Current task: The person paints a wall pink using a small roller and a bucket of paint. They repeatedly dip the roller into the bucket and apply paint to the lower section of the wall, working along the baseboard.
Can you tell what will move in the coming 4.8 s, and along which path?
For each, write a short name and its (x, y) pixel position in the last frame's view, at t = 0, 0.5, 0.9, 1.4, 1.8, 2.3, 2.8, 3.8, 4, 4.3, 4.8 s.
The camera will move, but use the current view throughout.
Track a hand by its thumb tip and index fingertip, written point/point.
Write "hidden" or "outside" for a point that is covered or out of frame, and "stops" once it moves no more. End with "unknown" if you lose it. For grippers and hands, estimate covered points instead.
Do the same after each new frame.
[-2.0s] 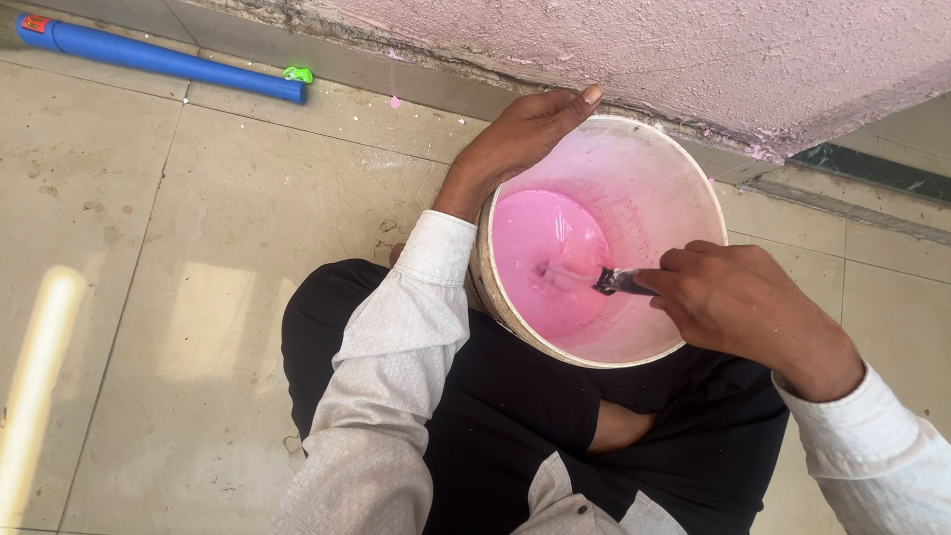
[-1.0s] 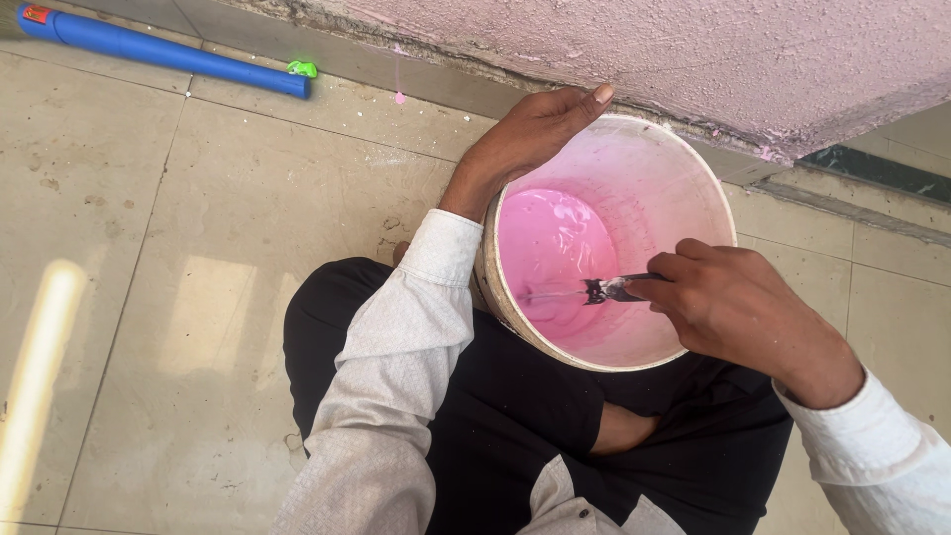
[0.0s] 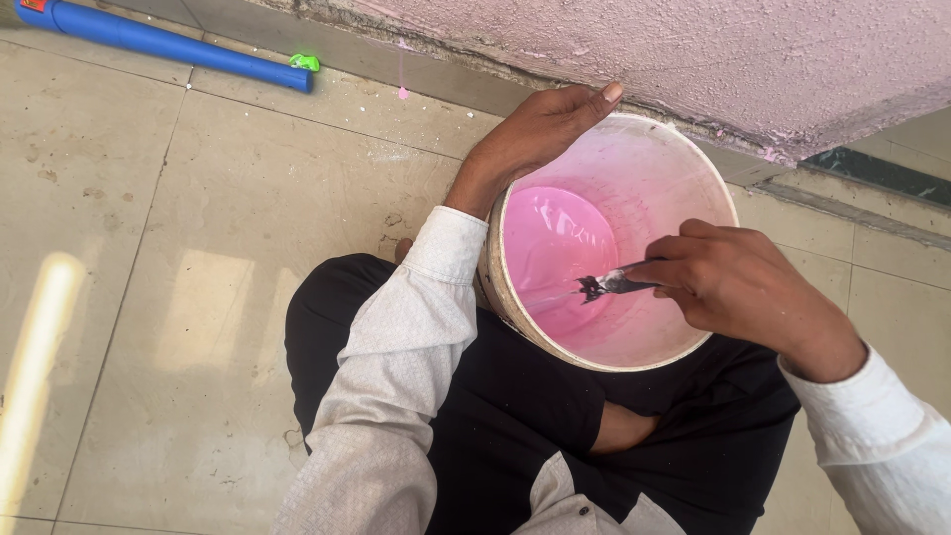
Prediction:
small paint roller with black handle: (594, 287) (600, 289) (605, 291) (597, 225) (603, 283) (619, 241) (702, 262) (718, 264) (719, 264) (723, 261) (732, 265)
left hand: (617, 95)/(607, 115) (791, 251)/(768, 132) (856, 491)/(852, 395) (845, 436)/(858, 359) (766, 166)/(750, 48) (642, 103)/(602, 124) (632, 105)/(588, 134) (624, 106)/(565, 148) stops
right hand: (663, 295)/(626, 269) (688, 261)/(658, 235) (690, 308)/(650, 280) (671, 251)/(650, 229) (684, 294)/(653, 268) (682, 274)/(678, 242) (794, 323)/(812, 294) (776, 339)/(796, 309) (770, 339)/(798, 319) (747, 333)/(782, 321) (754, 329)/(794, 340)

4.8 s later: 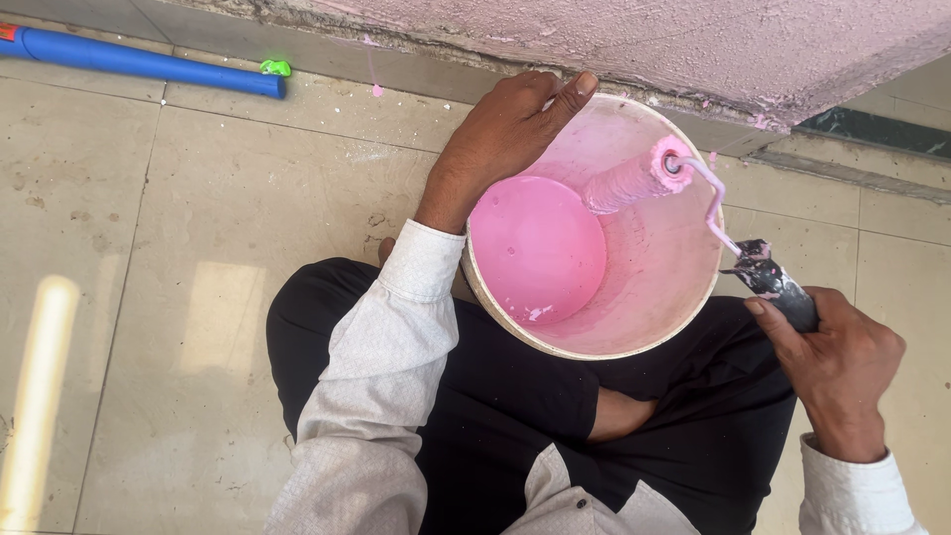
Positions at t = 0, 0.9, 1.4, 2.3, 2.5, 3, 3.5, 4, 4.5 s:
small paint roller with black handle: (725, 241) (748, 248) (757, 244) (727, 247) (764, 243) (744, 239) (713, 238) (685, 248) (744, 255)
left hand: (593, 84)/(539, 135) (594, 87)/(539, 136) (593, 85)/(540, 136) (594, 84)/(540, 135) (593, 83)/(539, 136) (588, 79)/(548, 121) (578, 80)/(549, 108) (577, 73)/(553, 99) (577, 77)/(545, 120)
right hand: (751, 306)/(793, 314) (773, 316)/(816, 321) (783, 315)/(828, 321) (760, 314)/(811, 318) (782, 318)/(829, 317) (773, 311)/(820, 308) (753, 299)/(799, 304) (731, 289)/(777, 293) (776, 324)/(825, 323)

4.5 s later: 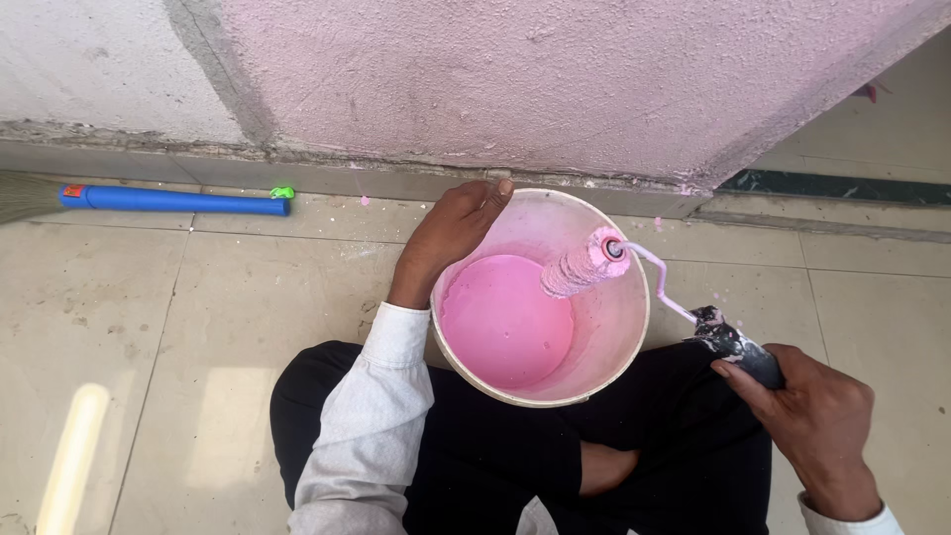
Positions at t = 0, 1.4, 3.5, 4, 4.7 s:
small paint roller with black handle: (678, 308) outside hidden hidden hidden
left hand: (508, 185)/(494, 216) (511, 168)/(492, 203) (527, 162)/(505, 204) (564, 98)/(558, 95) unknown
right hand: (715, 366)/(758, 360) outside unknown

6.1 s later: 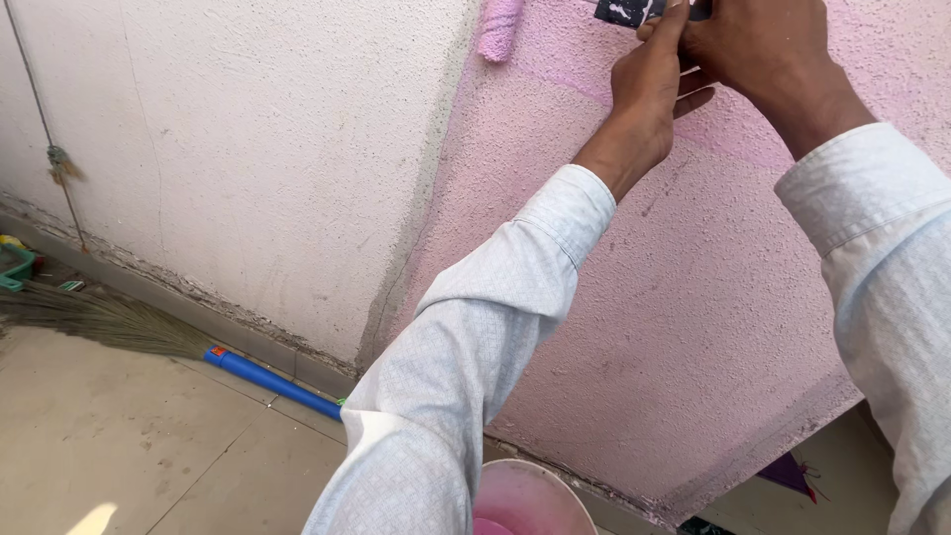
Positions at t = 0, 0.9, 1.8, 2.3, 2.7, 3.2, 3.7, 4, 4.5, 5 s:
small paint roller with black handle: (580, 9) (849, 211) (596, 139) (813, 299) (671, 245) (508, 194) (724, 331) (751, 373) (520, 272) (545, 303)
left hand: (679, 5)/(695, 38) outside (680, 168)/(696, 190) (923, 361)/(930, 384) (747, 292)/(758, 317) (567, 218)/(585, 241) (798, 384)/(807, 412) (823, 433)/(829, 463) (570, 306)/(582, 325) (596, 335)/(612, 353)
right hand: (668, 23)/(708, 2) (918, 266)/(921, 295) (674, 184)/(710, 195) (897, 375)/(929, 397) (743, 310)/(777, 321) (568, 236)/(597, 241) (794, 403)/(828, 422) (811, 452)/(851, 478) (569, 322)/(596, 327) (598, 353)/(623, 359)

